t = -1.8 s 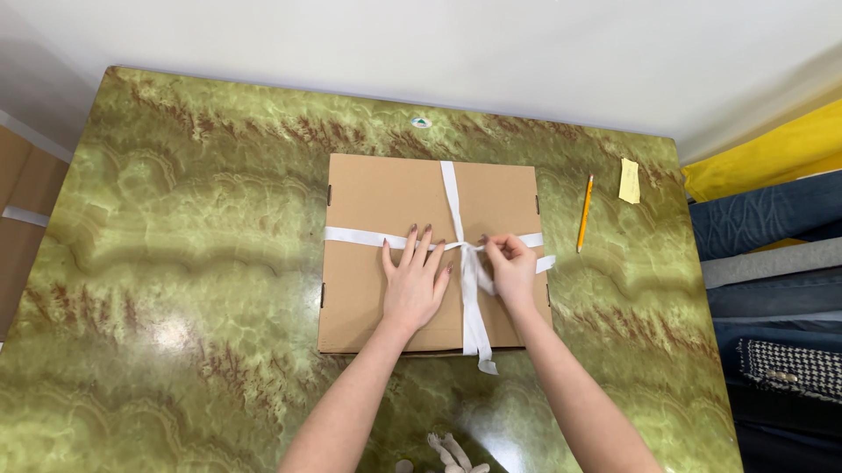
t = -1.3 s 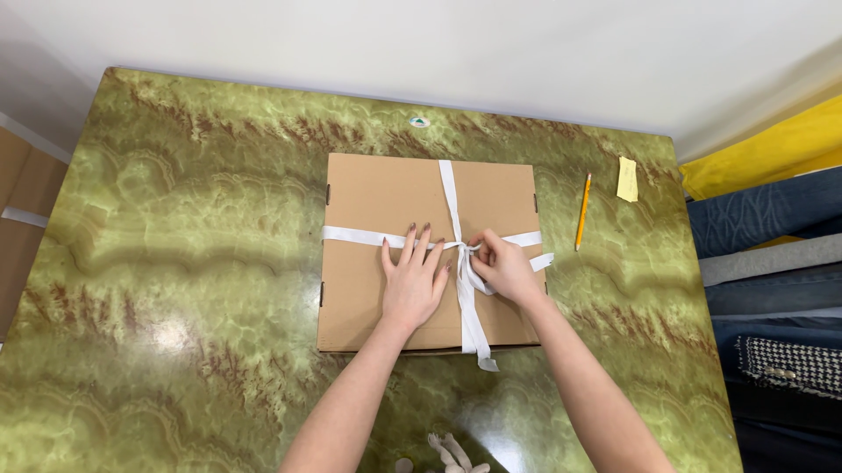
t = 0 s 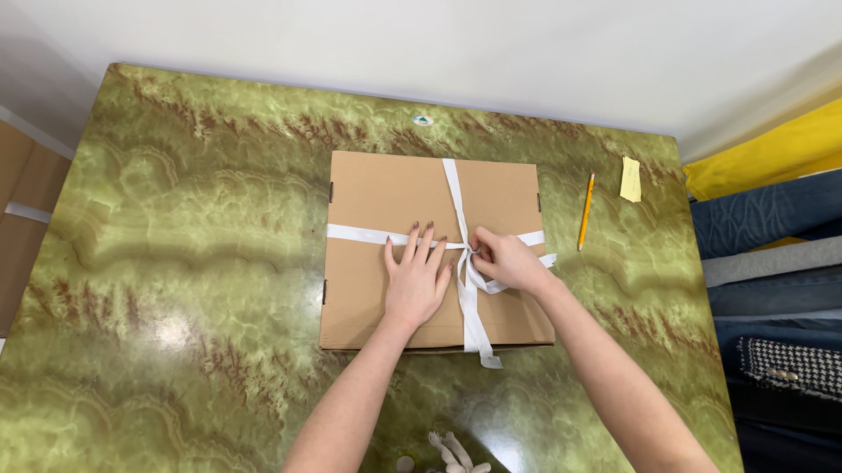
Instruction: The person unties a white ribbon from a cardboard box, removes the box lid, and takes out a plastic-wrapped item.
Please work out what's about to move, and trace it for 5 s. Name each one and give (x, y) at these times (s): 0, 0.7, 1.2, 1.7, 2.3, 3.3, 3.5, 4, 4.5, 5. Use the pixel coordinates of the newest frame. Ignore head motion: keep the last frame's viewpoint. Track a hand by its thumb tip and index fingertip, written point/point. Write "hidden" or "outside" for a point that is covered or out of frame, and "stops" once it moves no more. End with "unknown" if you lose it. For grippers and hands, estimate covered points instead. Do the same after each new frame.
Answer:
white ribbon: (468, 250) (474, 252) (474, 252) (473, 250) (475, 251) (475, 251) (479, 251) (481, 250) (487, 253) (493, 256)
left hand: (450, 264)/(444, 241) (449, 264)/(445, 243) (464, 262)/(447, 258) (456, 245)/(451, 230) (468, 240)/(457, 245) (471, 217)/(468, 222) (484, 185)/(488, 179) (473, 259)/(473, 245) (468, 247)/(465, 251) (459, 247)/(459, 251)
right hand: (475, 262)/(477, 251) (481, 266)/(489, 257) (475, 262)/(486, 255) (479, 261)/(489, 255) (482, 261)/(489, 254) (484, 264)/(491, 258) (483, 264)/(491, 258) (488, 259)/(495, 254) (503, 261)/(506, 256) (526, 264)/(529, 253)

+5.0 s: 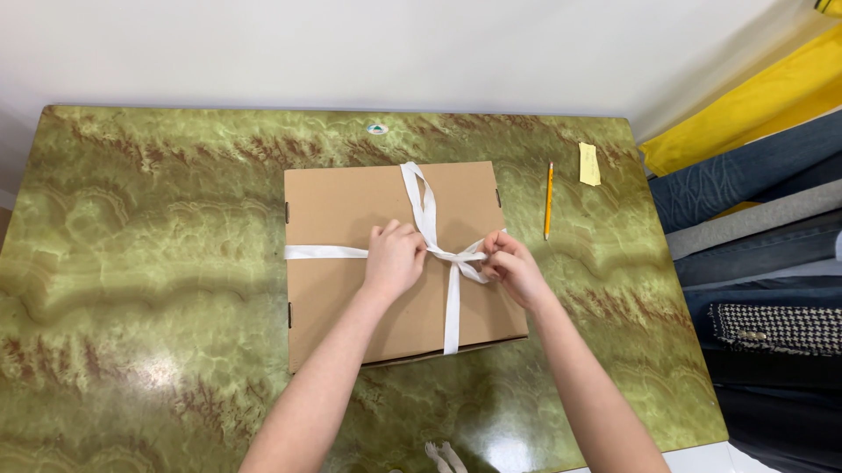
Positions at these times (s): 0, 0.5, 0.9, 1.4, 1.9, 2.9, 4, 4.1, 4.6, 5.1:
white ribbon: (454, 258) (449, 249) (442, 250) (445, 255) (470, 271) (420, 250) (364, 211) (357, 192) (372, 165) (346, 109)
left hand: (421, 252)/(421, 256) (421, 255)/(415, 257) (425, 250)/(416, 253) (426, 249)/(417, 250) (430, 228)/(411, 237) (415, 169)/(414, 155) (308, 244)/(302, 260) (292, 208)/(287, 232) (290, 222)/(284, 252) (284, 153)/(293, 194)
right hand: (486, 261)/(488, 250) (606, 195)/(613, 181) (460, 280)/(473, 286) (455, 303)/(450, 302) (641, 252)/(641, 234) (437, 177)/(438, 197) (421, 197)/(432, 216) (422, 193)/(430, 214) (462, 118)/(471, 157) (421, 91)/(432, 115)

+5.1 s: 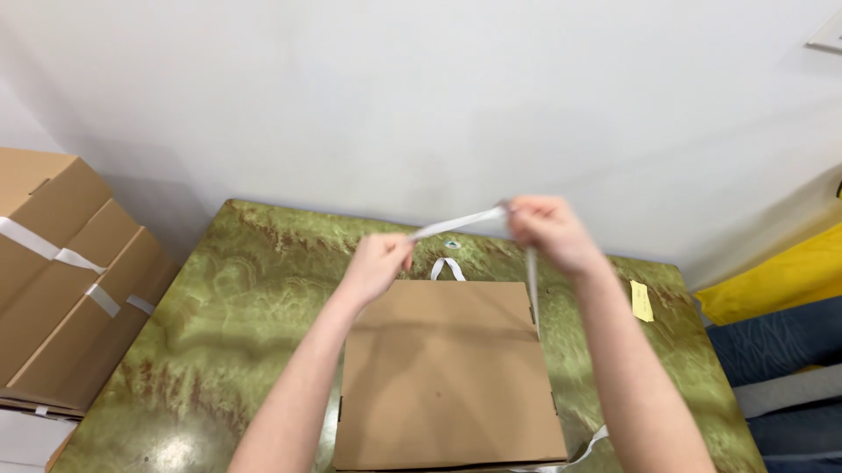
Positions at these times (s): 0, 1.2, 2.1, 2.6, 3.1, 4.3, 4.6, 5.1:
white ribbon: (458, 222) (557, 217) (634, 239) (661, 252) (608, 288) (533, 242) (564, 211) (617, 198)
brown cardboard box with hinged lid: (443, 371) (443, 371) (442, 367) (437, 377) (435, 392) stops
left hand: (410, 244)/(409, 271) (557, 280)/(556, 288) (497, 279)/(470, 295) (525, 339)/(514, 339) (478, 342)/(470, 357) (492, 336)/(471, 269) (557, 314)/(554, 273) (511, 312)/(504, 320)
right hand: (509, 218)/(515, 233) (592, 131)/(588, 158) outside outside (795, 222)/(797, 229) (527, 219)/(509, 222) (560, 161)/(521, 210) (654, 126)/(628, 190)

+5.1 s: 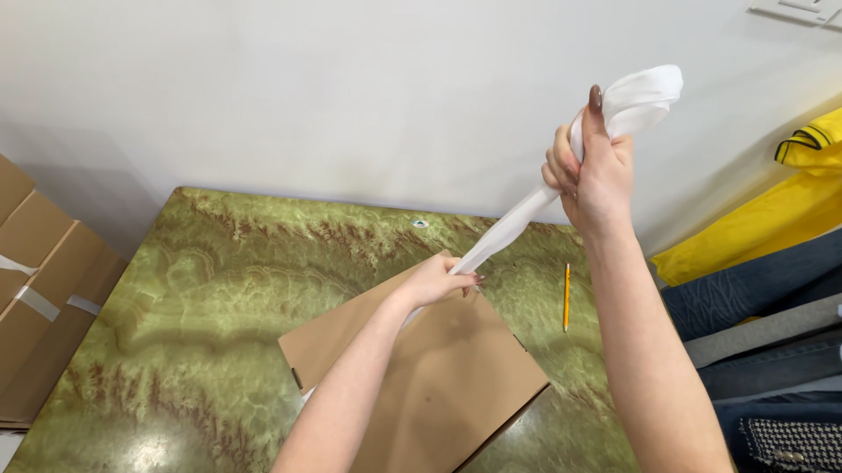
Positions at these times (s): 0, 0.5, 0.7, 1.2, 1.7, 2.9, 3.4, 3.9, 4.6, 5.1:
white ribbon: (572, 164) (573, 188) (509, 218) (508, 234) (611, 182) (554, 312) (598, 317) (672, 242) (610, 255) (588, 255)
left hand: (478, 284)/(471, 293) (450, 226)/(449, 244) (452, 208)/(462, 226) (507, 227)/(511, 231) (526, 283)/(507, 240) (529, 309)/(523, 288) (562, 336)/(553, 321) (534, 322)/(535, 317) (533, 313)/(536, 308) (523, 313)/(526, 309)
right hand: (603, 87)/(581, 154) (619, 114)/(603, 139) (543, 228)/(548, 194) (468, 250)/(466, 232) (564, 154)/(560, 220) (559, 350)/(570, 352) (620, 340)/(627, 348) (662, 259)/(660, 265) (613, 277)/(620, 266) (594, 270)/(594, 262)

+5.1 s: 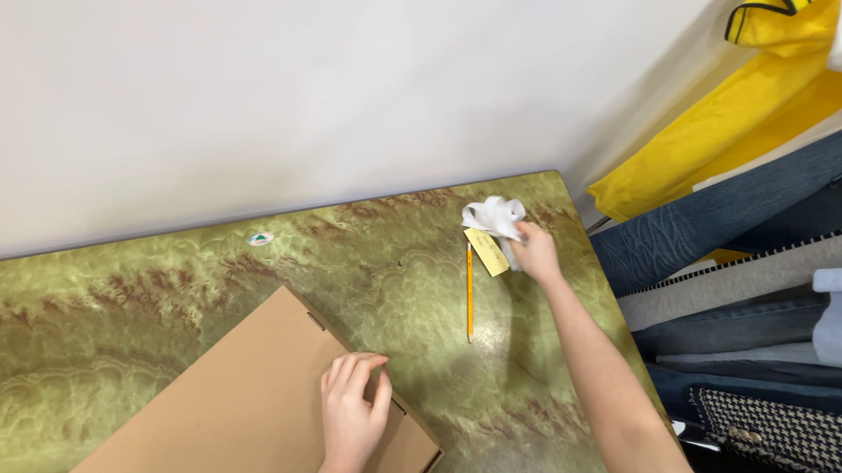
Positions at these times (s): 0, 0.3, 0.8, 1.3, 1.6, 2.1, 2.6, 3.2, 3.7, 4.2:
white ribbon: (497, 221) (524, 214) (522, 216) (518, 244) stops
brown cardboard box with hinged lid: (263, 401) (263, 401) (263, 401) (281, 451) (292, 439) (299, 399) (335, 330) (89, 431) (217, 372) (264, 338)
left hand: (383, 375)/(387, 366) (377, 372)/(381, 364) (362, 378)/(362, 358) outside outside outside (166, 455)/(178, 429) outside outside (33, 470)/(60, 444)
right hand: (507, 240)/(506, 228) (533, 236)/(538, 224) (520, 244)/(551, 212) (424, 356)/(432, 310) (368, 410)/(394, 386) (407, 444)/(418, 413) outside/(379, 406) outside (308, 360)/(358, 342) (339, 413)/(370, 400)

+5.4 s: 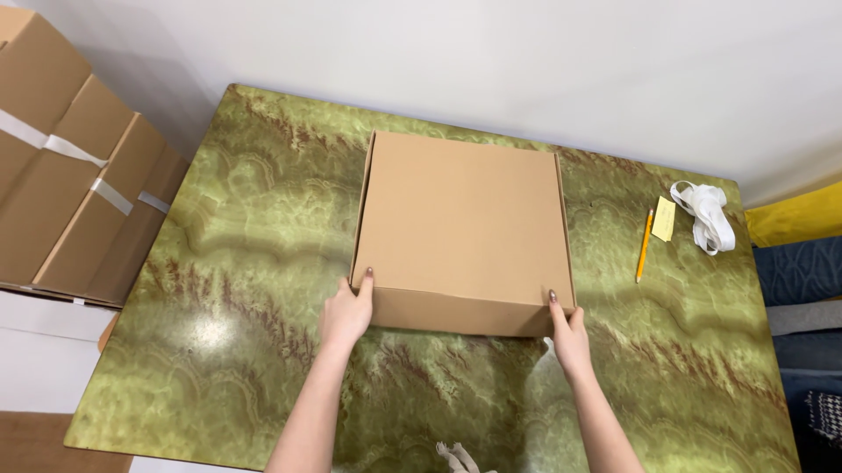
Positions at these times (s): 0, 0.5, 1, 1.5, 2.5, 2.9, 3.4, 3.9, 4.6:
brown cardboard box with hinged lid: (464, 231) (469, 247) (482, 216) (464, 189) (465, 184) stops
plastic-wrapped item: hidden hidden (468, 206) (468, 206) (468, 206) (468, 200) (463, 202) (454, 206) (446, 213)
left hand: (376, 267)/(355, 283) (364, 274)/(354, 323) (369, 244)/(352, 218) (410, 286)/(402, 281) (411, 287)/(401, 283) (405, 227)/(369, 223) (415, 211)/(386, 213) (407, 209)/(398, 214) (375, 212)/(373, 212)
right hand: (548, 293)/(555, 310) (568, 310)/(572, 317) (665, 200)/(668, 171) (606, 69)/(688, 11) (494, 223)/(504, 195) (499, 220)/(537, 211) (504, 213)/(542, 216) (498, 214)/(511, 221) (523, 220)/(531, 223)

